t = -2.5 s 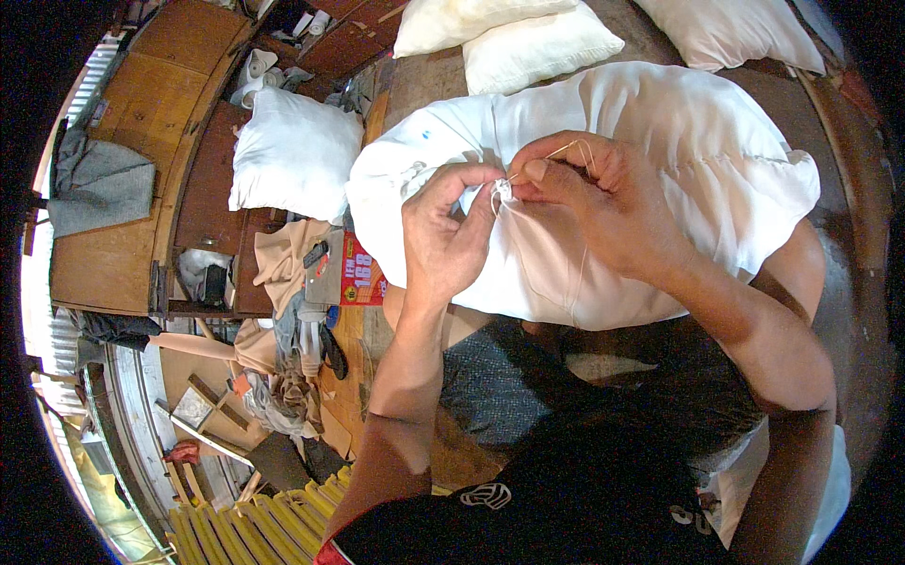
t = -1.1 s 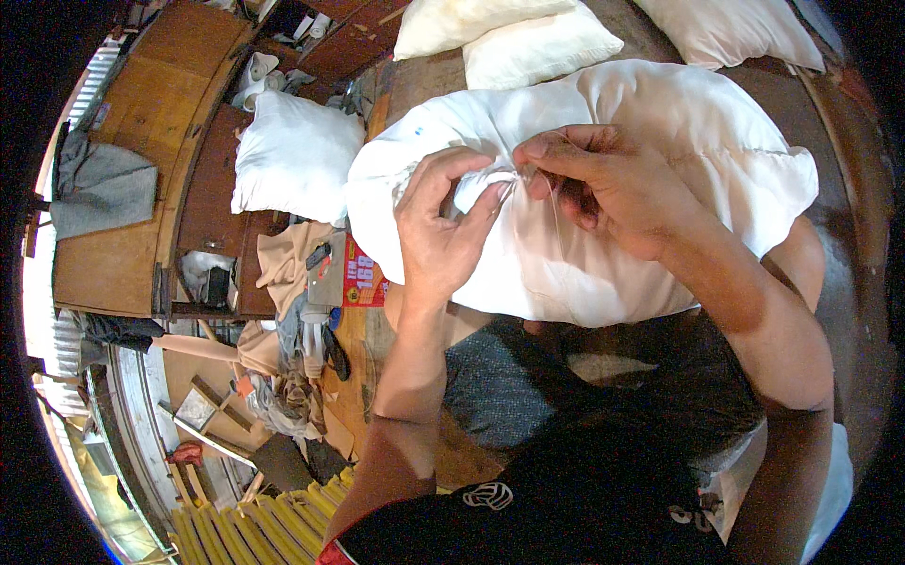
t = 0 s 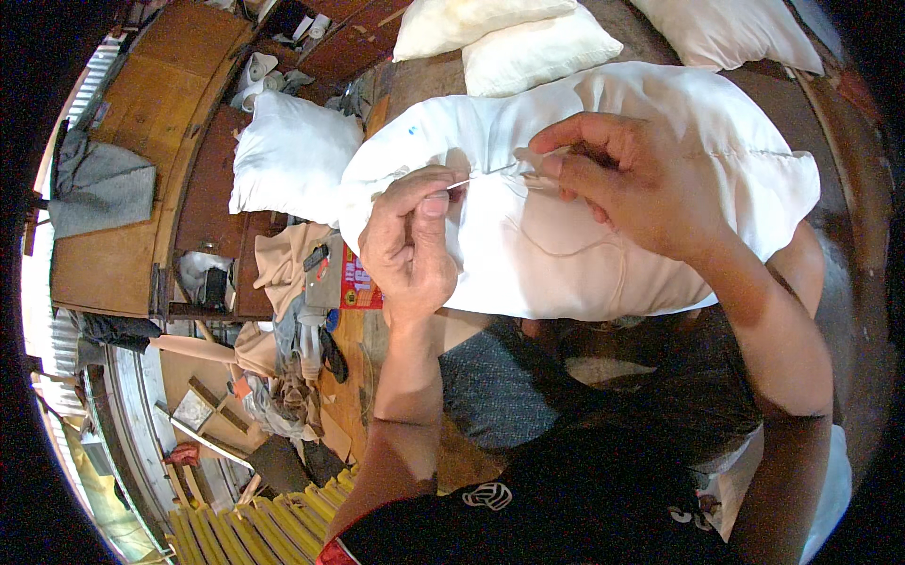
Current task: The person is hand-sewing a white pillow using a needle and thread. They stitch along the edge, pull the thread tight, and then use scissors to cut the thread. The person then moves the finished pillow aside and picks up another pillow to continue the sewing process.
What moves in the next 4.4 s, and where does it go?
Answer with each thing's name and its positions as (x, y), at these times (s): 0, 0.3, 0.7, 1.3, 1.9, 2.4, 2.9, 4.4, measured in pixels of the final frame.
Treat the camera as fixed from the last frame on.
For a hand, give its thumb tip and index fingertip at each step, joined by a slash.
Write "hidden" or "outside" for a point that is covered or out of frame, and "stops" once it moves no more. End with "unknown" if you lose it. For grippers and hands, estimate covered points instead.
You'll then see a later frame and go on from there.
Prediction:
large white pillow with stitched seam: (580, 191) (576, 191) (574, 199) (579, 195) (579, 197) (578, 193) (560, 198) (560, 198)
curved needle with thread: (474, 178) (400, 198) (401, 225) (211, 351) (194, 401) (196, 404) (220, 414) (499, 344)
left hand: (437, 194)/(437, 182) (345, 218)/(347, 198) (355, 234)/(356, 212) (182, 389)/(180, 352) (184, 433)/(175, 405) (181, 438)/(176, 407) (205, 439)/(195, 406) (407, 324)/(416, 299)
right hand: (553, 164)/(540, 156) (535, 195)/(527, 183) (520, 213)/(502, 180) (529, 187)/(513, 166) (661, 289)/(664, 270) (524, 174)/(526, 171) (600, 167)/(581, 152) (537, 346)/(517, 293)

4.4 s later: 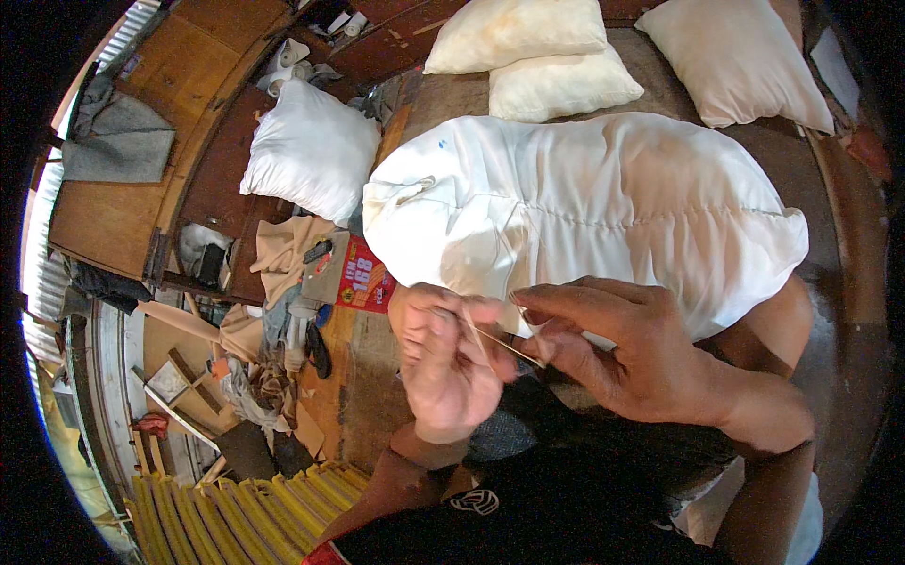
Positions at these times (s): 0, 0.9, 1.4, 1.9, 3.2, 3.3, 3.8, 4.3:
large white pillow with stitched seam: (583, 222) (583, 222) (569, 222) (570, 218) (713, 237) (719, 229) (696, 230) (648, 231)
curved needle with thread: (506, 346) (832, 206) hidden hidden hidden hidden hidden hidden
left hand: (423, 319)/(434, 296) (469, 274)/(450, 227) (527, 219)/(529, 189) (525, 204)/(528, 188) (496, 208)/(479, 189) (500, 206)/(486, 187) (479, 197)/(471, 182) (504, 214)/(494, 189)

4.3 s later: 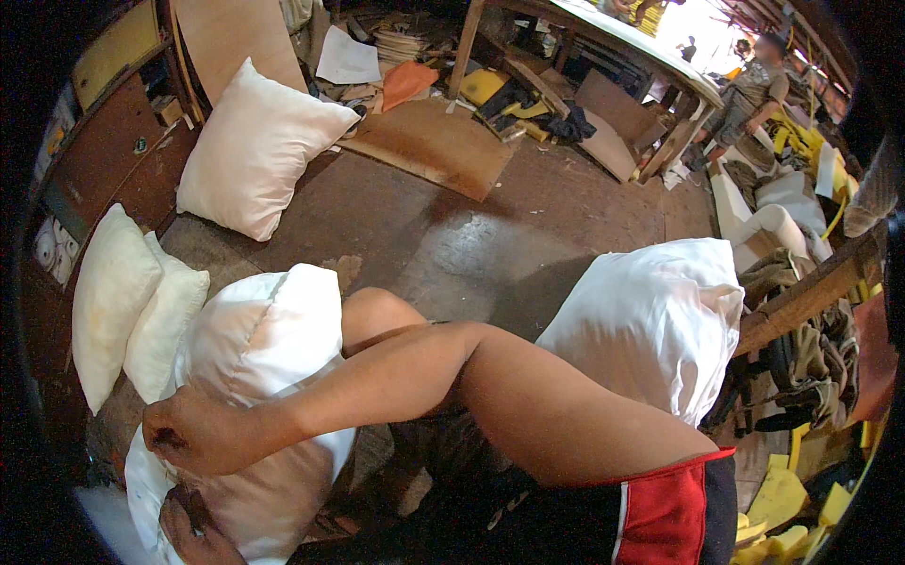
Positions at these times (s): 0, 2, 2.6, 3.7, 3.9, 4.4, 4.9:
large white pillow with stitched seam: (243, 421) (207, 461) stops
left hand: (196, 503)/(180, 493) (174, 505)/(166, 499) stops

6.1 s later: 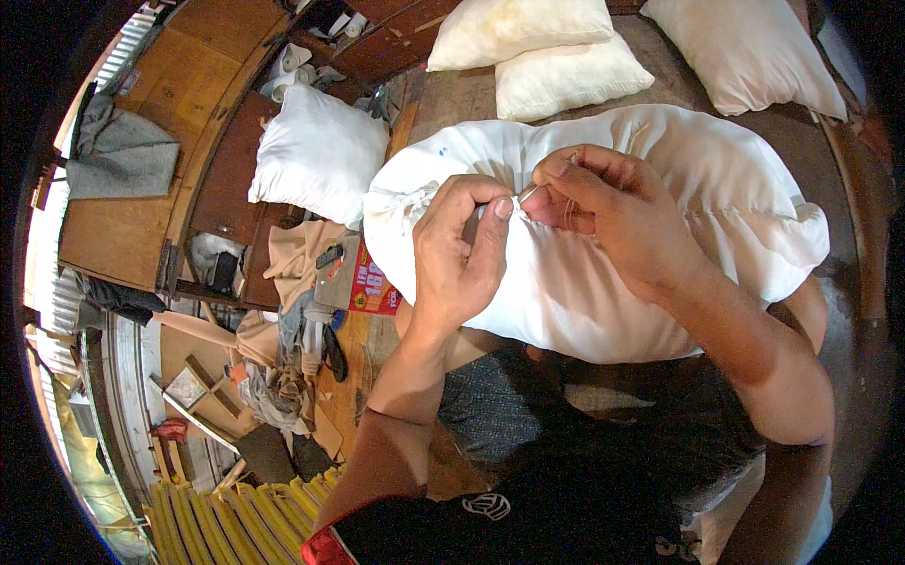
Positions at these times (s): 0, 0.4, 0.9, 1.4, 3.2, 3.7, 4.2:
large white pillow with stitched seam: (594, 229) (594, 231) (597, 230) (580, 243) (580, 243) (568, 249) (613, 233)
curved needle with thread: (542, 182) (547, 180) (437, 238) (444, 326) (841, 225) hidden hidden
left hand: (504, 204)/(502, 199) (513, 215)/(508, 205) (385, 262)/(358, 251) (347, 331)/(337, 313) (313, 283)/(313, 230) (547, 231)/(537, 190) (504, 197)/(507, 189)
right hand: (557, 162)/(536, 179) (566, 155)/(548, 172) (535, 180)/(526, 189) (607, 200)/(585, 205) (831, 225)/(816, 191) unknown

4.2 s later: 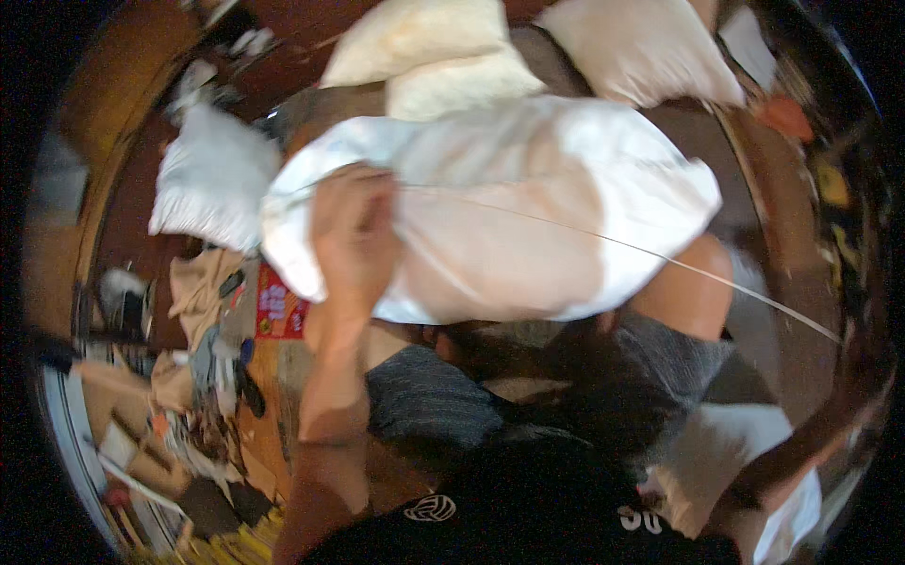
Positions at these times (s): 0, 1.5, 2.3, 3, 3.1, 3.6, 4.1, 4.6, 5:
large white pillow with stitched seam: (492, 208) (423, 206) (438, 216) (428, 220) (429, 220) (430, 221) (432, 223) (444, 224) (451, 221)
curved needle with thread: hidden hidden (430, 178) (418, 190) (419, 190) (415, 190) (432, 175) (432, 190) (431, 188)
left hand: (386, 194)/(388, 184) (402, 245)/(405, 217) (368, 213)/(386, 194) (378, 203)/(388, 189) (379, 203)/(389, 189) (386, 197)/(390, 195) (399, 197)/(402, 188) (401, 186)/(404, 168) (398, 170)/(394, 157)

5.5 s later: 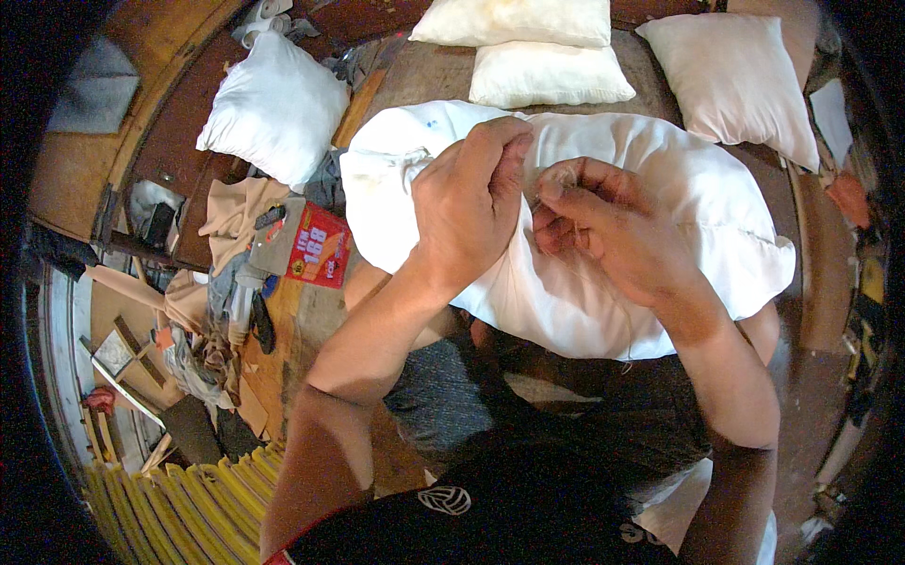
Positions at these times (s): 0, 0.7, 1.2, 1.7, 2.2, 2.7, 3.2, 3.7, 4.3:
large white pillow with stitched seam: (566, 226) (566, 220) (570, 222) (571, 223) (579, 223) (583, 217) (588, 219) (585, 216) (594, 221)
curved needle with thread: (552, 189) (567, 181) (572, 179) (573, 181) (547, 199) (361, 297) (335, 401) (455, 318) (405, 322)
left hand: (519, 146)/(521, 129) (524, 258)/(532, 221) (512, 219)/(528, 194) (514, 219)/(523, 203) (516, 239)/(526, 216) (326, 307)/(318, 275) (354, 410)/(355, 401) (469, 327)/(461, 298) (381, 343)/(398, 344)
right hand: (552, 183)/(537, 202) (589, 147)/(573, 175) (592, 144)/(578, 172) (587, 150)/(575, 179) (568, 168)/(562, 203) (567, 184)/(556, 184) (602, 210)/(589, 193) (603, 200)/(599, 192) (599, 207)/(608, 192)

